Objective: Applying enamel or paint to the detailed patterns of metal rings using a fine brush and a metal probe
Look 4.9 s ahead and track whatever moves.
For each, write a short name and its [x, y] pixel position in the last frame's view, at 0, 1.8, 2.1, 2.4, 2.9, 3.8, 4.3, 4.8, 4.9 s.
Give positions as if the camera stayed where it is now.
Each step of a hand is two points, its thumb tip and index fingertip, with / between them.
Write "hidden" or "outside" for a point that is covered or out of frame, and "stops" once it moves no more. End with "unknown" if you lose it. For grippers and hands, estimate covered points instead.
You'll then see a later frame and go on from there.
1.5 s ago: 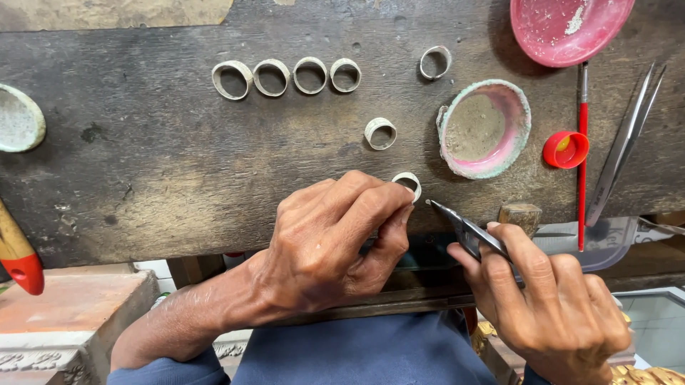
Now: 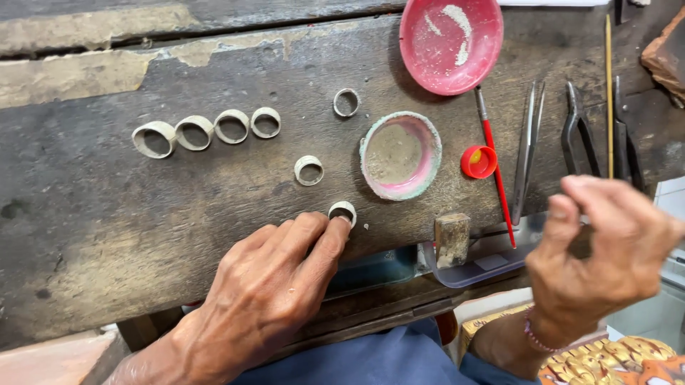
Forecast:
wide patterned silver ring: [342, 214] [357, 213] [351, 211] [351, 209] [354, 209] stops
thin wooden skewer: [609, 96] [583, 235] [570, 221] [581, 228] [558, 278] [583, 241] [581, 238] [582, 230] [583, 225]
left hand: [328, 243]/[347, 220] [342, 242]/[348, 230] [340, 238]/[345, 230] [340, 237]/[343, 226] [344, 237]/[346, 226] stops
right hand: [569, 194]/[577, 179] [626, 264]/[583, 240] [610, 237]/[582, 219] [607, 220]/[604, 201] [559, 255]/[552, 239] [546, 203]/[537, 194] [533, 192]/[526, 186] [542, 194]/[532, 188] [552, 197]/[538, 190]

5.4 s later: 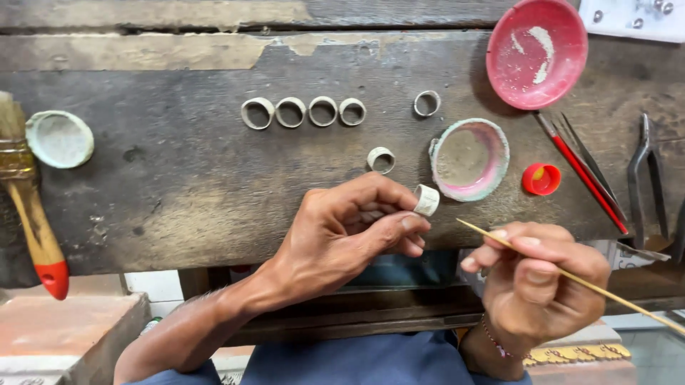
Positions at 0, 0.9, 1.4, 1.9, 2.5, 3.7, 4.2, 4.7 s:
thin wooden skewer: [573, 277] [549, 271] [544, 265] [546, 268] [581, 284] [659, 240] [646, 255] [636, 266]
steel tweezers: hidden hidden hidden hidden hidden [610, 170] [621, 183] [629, 194]
right hand: [542, 265]/[535, 247] [506, 251]/[500, 233] [507, 249]/[501, 234] [507, 249]/[499, 235] [566, 265]/[558, 240] [654, 198]/[653, 188] unknown

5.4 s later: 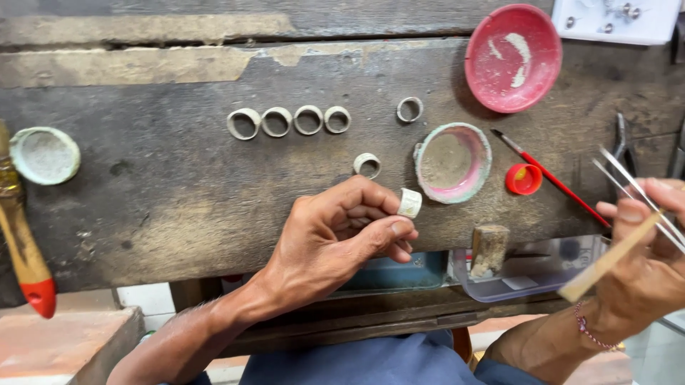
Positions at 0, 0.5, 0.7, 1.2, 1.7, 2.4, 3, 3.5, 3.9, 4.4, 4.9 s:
thin wooden skewer: [612, 255] [537, 187] stops
steel tweezers: [642, 201] [633, 194] [651, 194] [576, 240] [495, 290] [486, 283] [475, 283] [482, 279] [480, 275] [487, 275] [488, 277]
right hand: [641, 199]/[648, 186] [628, 167]/[637, 146] [637, 165]/[636, 158] [669, 258]/[628, 224] [468, 278]/[481, 259] [459, 262]/[458, 248] [458, 269]/[457, 250] [459, 262]/[459, 249] [461, 262]/[461, 246] [468, 263]/[468, 246] [462, 265]/[462, 248]

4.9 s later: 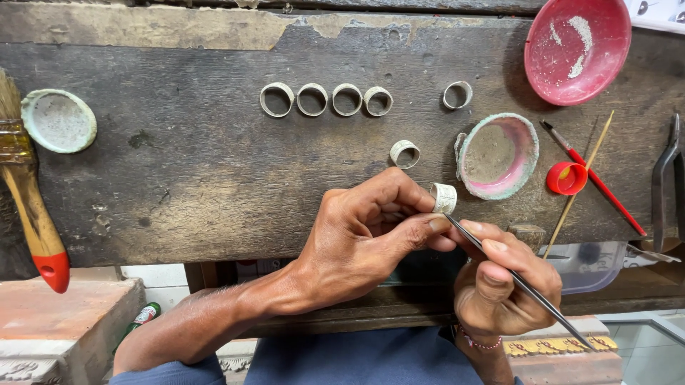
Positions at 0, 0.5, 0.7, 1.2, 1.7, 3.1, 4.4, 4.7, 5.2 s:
wide patterned silver ring: [444, 199] [444, 197] [444, 196] [442, 189] [435, 185] [441, 195] [438, 195] stops
steel tweezers: [519, 280] [518, 278] [516, 277] [525, 283] [512, 287] [507, 290] outside [667, 153] [652, 170]
left hand: [441, 223]/[431, 223] [439, 222]/[430, 221] [438, 222]/[431, 220] [437, 219]/[431, 210] [433, 217]/[424, 203] [440, 224]/[429, 216] [438, 223]/[424, 217] stops
right hand: [494, 266]/[490, 248] [493, 262]/[492, 245] [490, 263]/[489, 245] [503, 270]/[498, 251] [483, 270]/[490, 253] [484, 271]/[486, 252] [668, 185]/[676, 184] [653, 176]/[682, 166] [584, 205]/[611, 197]

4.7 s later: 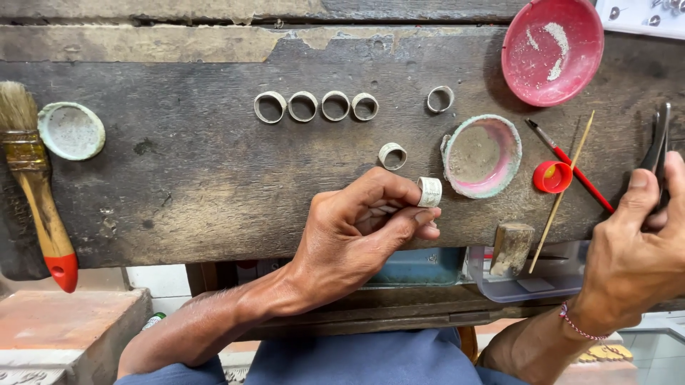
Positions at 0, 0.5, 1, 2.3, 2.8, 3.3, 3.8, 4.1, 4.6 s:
thin wooden skewer: [562, 191] [562, 191] [562, 191] [562, 191] [550, 216] [538, 240] [578, 278] [606, 306] [681, 258]
steel tweezers: [661, 150] [642, 166] stops
fine red paintbrush: [577, 172] [577, 172] [593, 157] outside [617, 139] stops
right hand: [648, 173]/[677, 162] [577, 201]/[604, 192] [592, 198]/[597, 185] [667, 195]/outside [547, 238]/[557, 222] [545, 240]/[567, 247] [567, 274]/[578, 273] [647, 248]/[655, 247] [622, 208]/[638, 212]

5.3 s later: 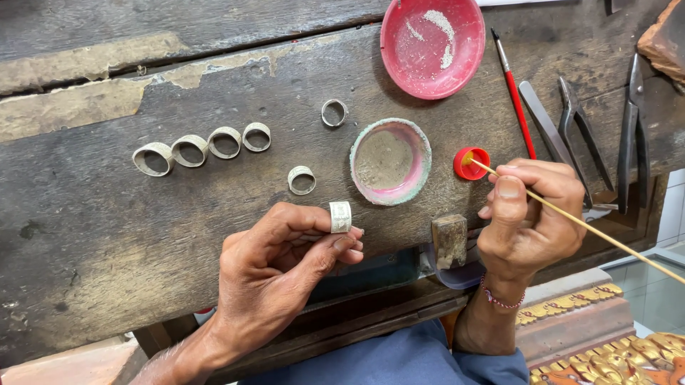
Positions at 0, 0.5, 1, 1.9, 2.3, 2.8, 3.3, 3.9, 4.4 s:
thin wooden skewer: [580, 221] [580, 224] [588, 216] [497, 269] [494, 268] stops
right hand: [515, 177]/[512, 174] [511, 175]/[510, 174] [536, 177]/[533, 178] [422, 255]/[427, 240] [411, 249]/[414, 238] stops

